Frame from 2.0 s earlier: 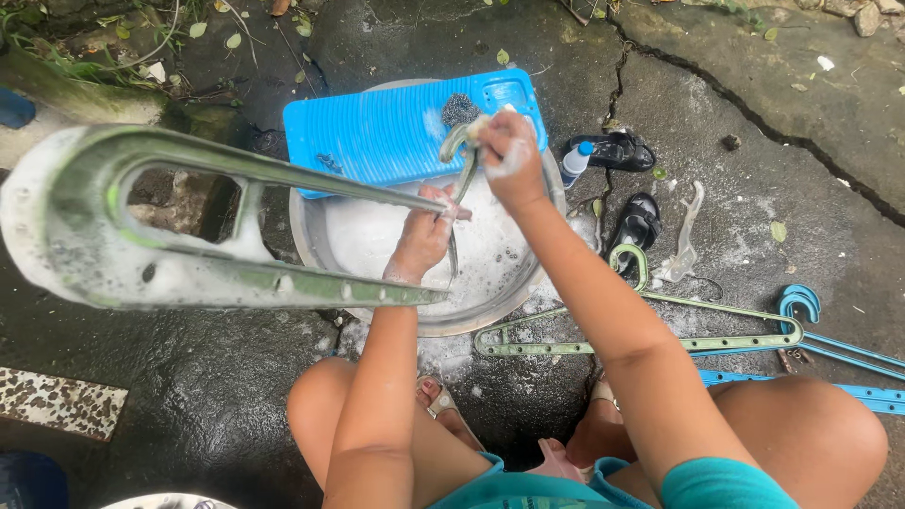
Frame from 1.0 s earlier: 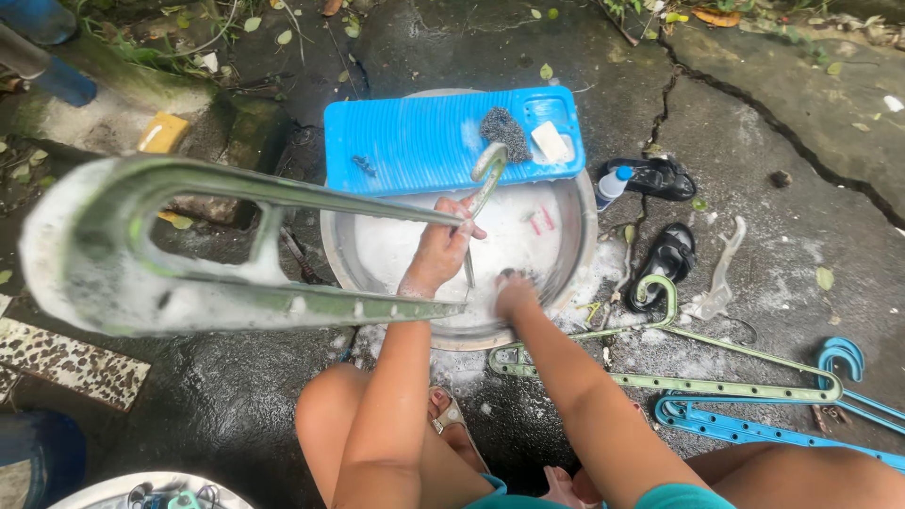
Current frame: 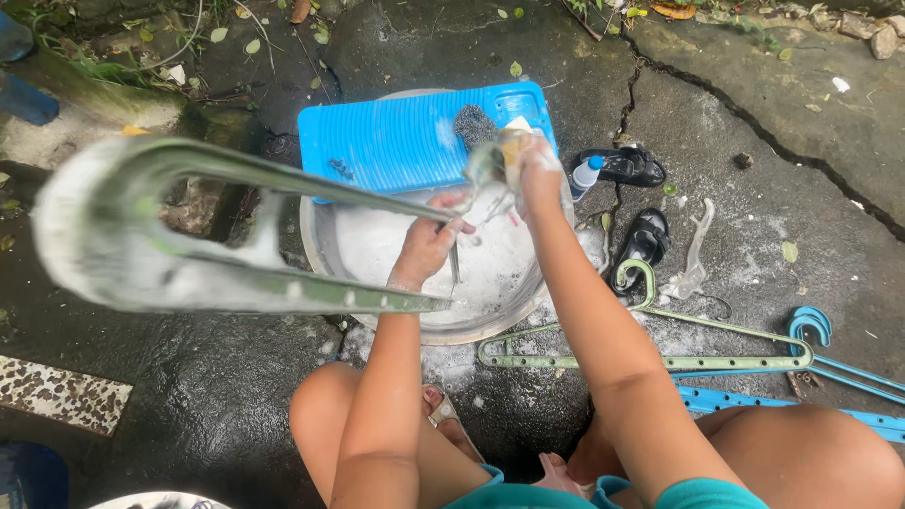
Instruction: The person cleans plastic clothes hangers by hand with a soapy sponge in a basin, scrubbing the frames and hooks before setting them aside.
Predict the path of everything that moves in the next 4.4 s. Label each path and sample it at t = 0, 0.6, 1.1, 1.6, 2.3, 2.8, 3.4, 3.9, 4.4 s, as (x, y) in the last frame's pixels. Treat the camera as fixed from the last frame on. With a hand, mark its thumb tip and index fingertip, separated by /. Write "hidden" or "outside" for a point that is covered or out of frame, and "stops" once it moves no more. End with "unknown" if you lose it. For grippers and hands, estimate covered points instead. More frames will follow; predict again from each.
green plastic hanger: (332, 247) (339, 237) (342, 235) (323, 232) (312, 261) (312, 268) (308, 277) (303, 265) (285, 248)
yellow-green sponge: (509, 153) (455, 210) (430, 215) (480, 218) (441, 256) (422, 255) (454, 302) (404, 296) (442, 280)
left hand: (457, 221)/(463, 204) (454, 219)/(454, 196) (474, 221)/(473, 205) (440, 226)/(444, 190) (406, 215)/(411, 222) (404, 220)/(411, 224) (401, 220)/(409, 227) (388, 213)/(398, 217) (226, 243)/(303, 182)
right hand: (525, 142)/(518, 121) (457, 218)/(459, 206) (430, 225)/(432, 211) (476, 216)/(480, 209) (440, 255)/(443, 247) (424, 251)/(425, 244) (450, 295)/(454, 298) (403, 291)/(407, 279) (441, 262)/(440, 264)

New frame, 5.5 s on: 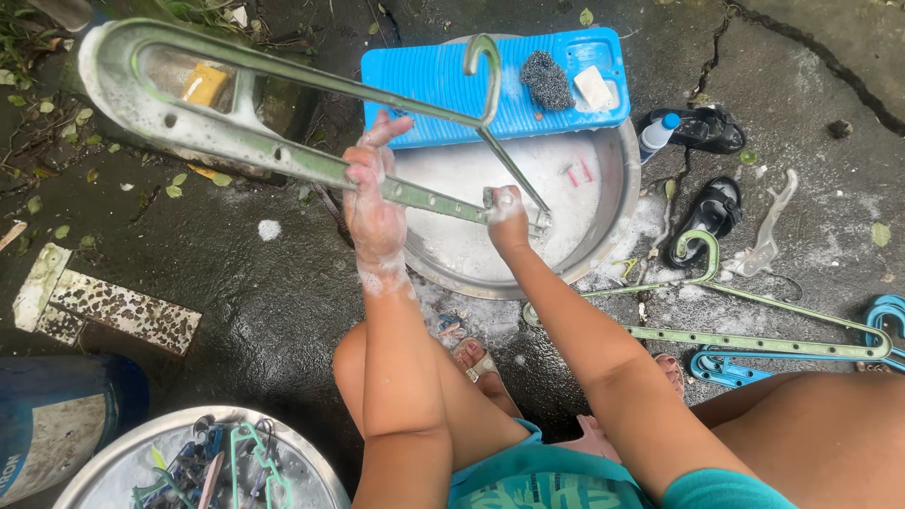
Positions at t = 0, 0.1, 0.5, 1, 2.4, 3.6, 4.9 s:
green plastic hanger: (368, 148) (374, 140) (377, 134) (382, 133) (416, 122) (406, 111) (413, 126)
yellow-green sponge: (493, 202) (472, 191) (467, 195) (434, 170) (609, 190) (581, 218) (603, 212)
left hand: (353, 166)/(389, 164) (356, 161)/(389, 161) (375, 165)/(402, 167) (386, 161)/(410, 147) (390, 168)/(434, 170) (380, 160)/(429, 162) (405, 158)/(440, 160)
right hand: (487, 186)/(490, 187) (472, 185)/(471, 178) (469, 183)/(469, 176) (447, 166)/(440, 164) (629, 169)/(615, 164) (590, 182)/(580, 171) (602, 218)/(606, 200)

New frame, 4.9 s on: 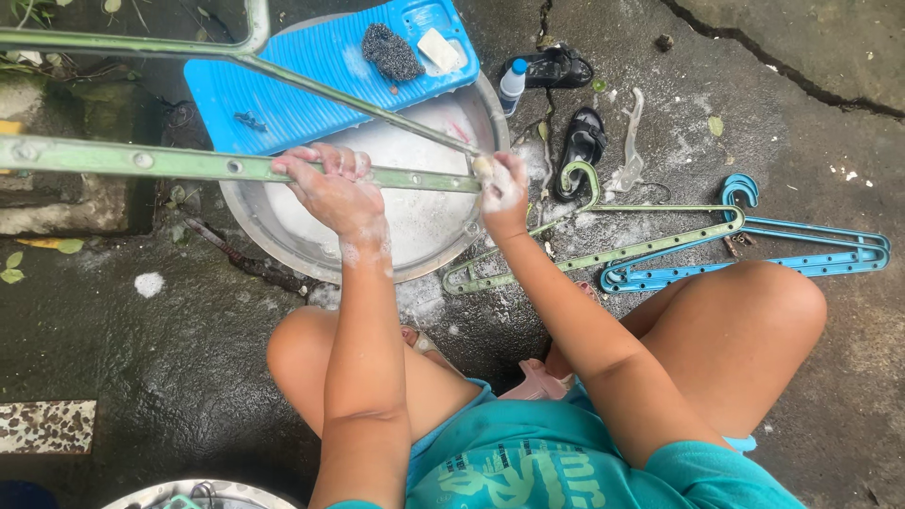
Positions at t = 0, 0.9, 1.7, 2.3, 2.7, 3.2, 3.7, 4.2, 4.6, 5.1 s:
green plastic hanger: (262, 127) (355, 75) (486, 137) (431, 198) (432, 201) (463, 150) (290, 150) outside outside outside
yellow-green sponge: (485, 168) (464, 151) (426, 143) (682, 49) (716, 90) (578, 109) (348, 149) (171, 473) (206, 482) (430, 168)
left hand: (265, 163)/(305, 157) (343, 122)/(373, 133) (430, 158)/(430, 155) (407, 174)/(402, 167) (417, 179)/(409, 174) (440, 150)/(435, 146) (242, 192)/(227, 183) outside outside (377, 196)/(372, 198)
right hand: (487, 174)/(484, 157) (439, 152)/(447, 146) (413, 151)/(424, 130) (664, 31)/(664, 28) (773, 36)/(752, 30) (610, 80)/(603, 76) (351, 132)/(330, 128) (144, 475)/(135, 459) (185, 488)/(180, 478) (428, 151)/(416, 141)

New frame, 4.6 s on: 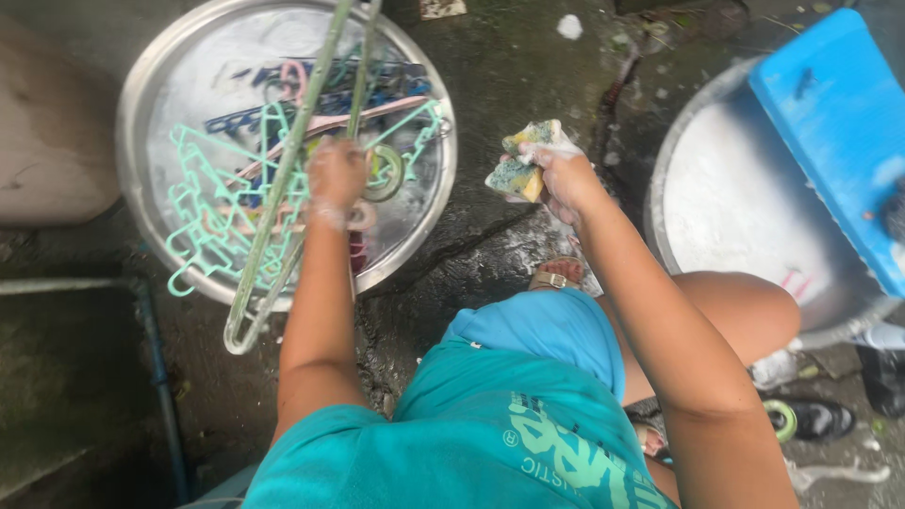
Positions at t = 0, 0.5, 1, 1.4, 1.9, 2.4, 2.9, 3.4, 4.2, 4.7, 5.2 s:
green plastic hanger: (314, 148) (329, 133) (329, 133) hidden hidden hidden hidden hidden hidden hidden hidden
yellow-green sponge: (523, 161) outside (756, 422) (702, 417) (793, 460) (872, 508) (847, 416) outside outside outside (872, 478)
left hand: (357, 148)/(355, 145) outside/(892, 283) (788, 384)/(783, 382) (729, 214)/(728, 207) (796, 421)/(791, 424) (826, 399)/(815, 383) (786, 376)/(809, 387) (858, 386)/outside (867, 396)/outside (887, 359)/outside (881, 355)/outside
right hand: (525, 147)/(523, 137) outside (785, 413)/(781, 409) (730, 418)/(732, 416) (805, 455)/(820, 447) outside (844, 410)/(860, 405) outside outside outside (873, 484)/(879, 471)

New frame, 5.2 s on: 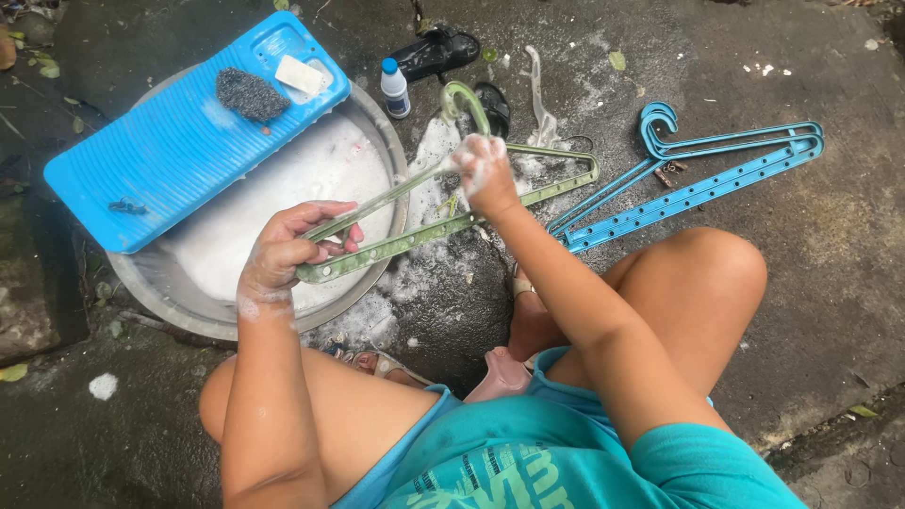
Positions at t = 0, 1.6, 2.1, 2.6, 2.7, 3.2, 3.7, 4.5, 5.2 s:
green plastic hanger: (460, 198) (458, 195) (463, 195) (445, 198) (444, 196) (455, 204) (464, 192) (433, 186) (436, 184)
yellow-green sponge: (464, 158) (435, 206) (354, 239) (369, 236) (365, 234) (308, 244) (304, 231) (395, 179) (350, 201)
left hand: (312, 255)/(351, 209) (279, 179)/(270, 178) (308, 204)/(309, 210) (279, 202)/(286, 209) (273, 206)/(280, 213) (281, 220)/(292, 219) (263, 219)/(309, 215) (267, 192)/(268, 202) (283, 202)/(286, 215)
right hand: (468, 158)/(457, 154) (437, 191)/(440, 192) (357, 251)/(345, 240) (374, 247)/(360, 233) (373, 250)/(358, 236) (324, 270)/(307, 257) (305, 255)/(294, 240) (410, 167)/(395, 167) (355, 159)/(347, 173)

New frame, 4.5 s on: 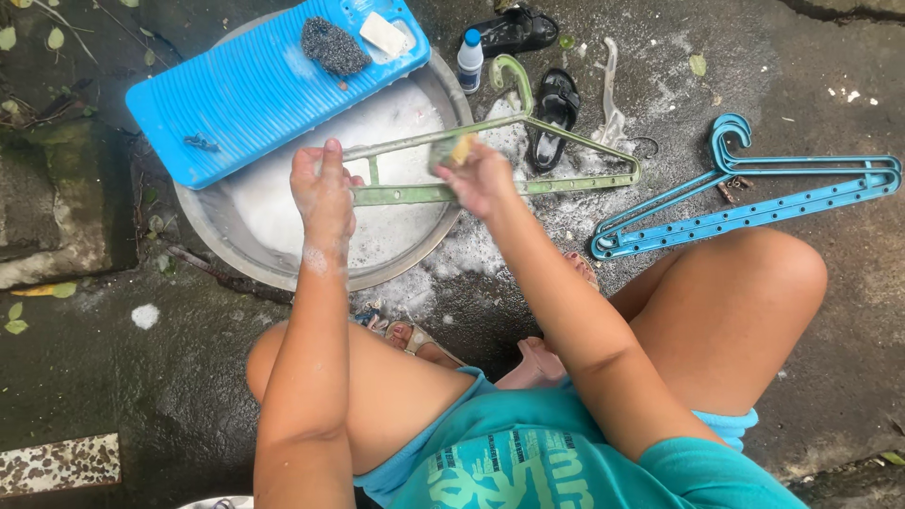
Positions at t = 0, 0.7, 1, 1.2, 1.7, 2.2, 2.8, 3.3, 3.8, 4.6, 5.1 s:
green plastic hanger: (495, 163) (500, 161) (496, 168) (502, 164) (490, 172) (504, 159) (492, 153) (502, 156) (485, 148) (485, 159) (443, 155)
yellow-green sponge: (452, 153) (406, 166) (451, 139) (417, 161) (386, 172) (368, 146) (365, 172) (412, 153) (528, 181) (428, 180) (460, 140)
left hand: (333, 143)/(331, 153) (347, 155)/(347, 169) (329, 152)/(335, 163) (324, 149)/(337, 162) (332, 153)/(337, 152) (347, 143)/(348, 125) (337, 140)/(348, 108) (334, 148)/(352, 116) (300, 141)/(318, 118) (268, 138)/(296, 116) (296, 134)/(308, 101)
right hand: (470, 142)/(454, 141) (420, 126)/(407, 138) (429, 156)/(434, 145) (420, 162)/(435, 125) (394, 186)/(388, 150) (376, 163)/(374, 156) (365, 198)/(364, 148) (417, 171)/(406, 149) (510, 171)/(523, 172) (439, 235)/(456, 145) (443, 136)/(451, 127)

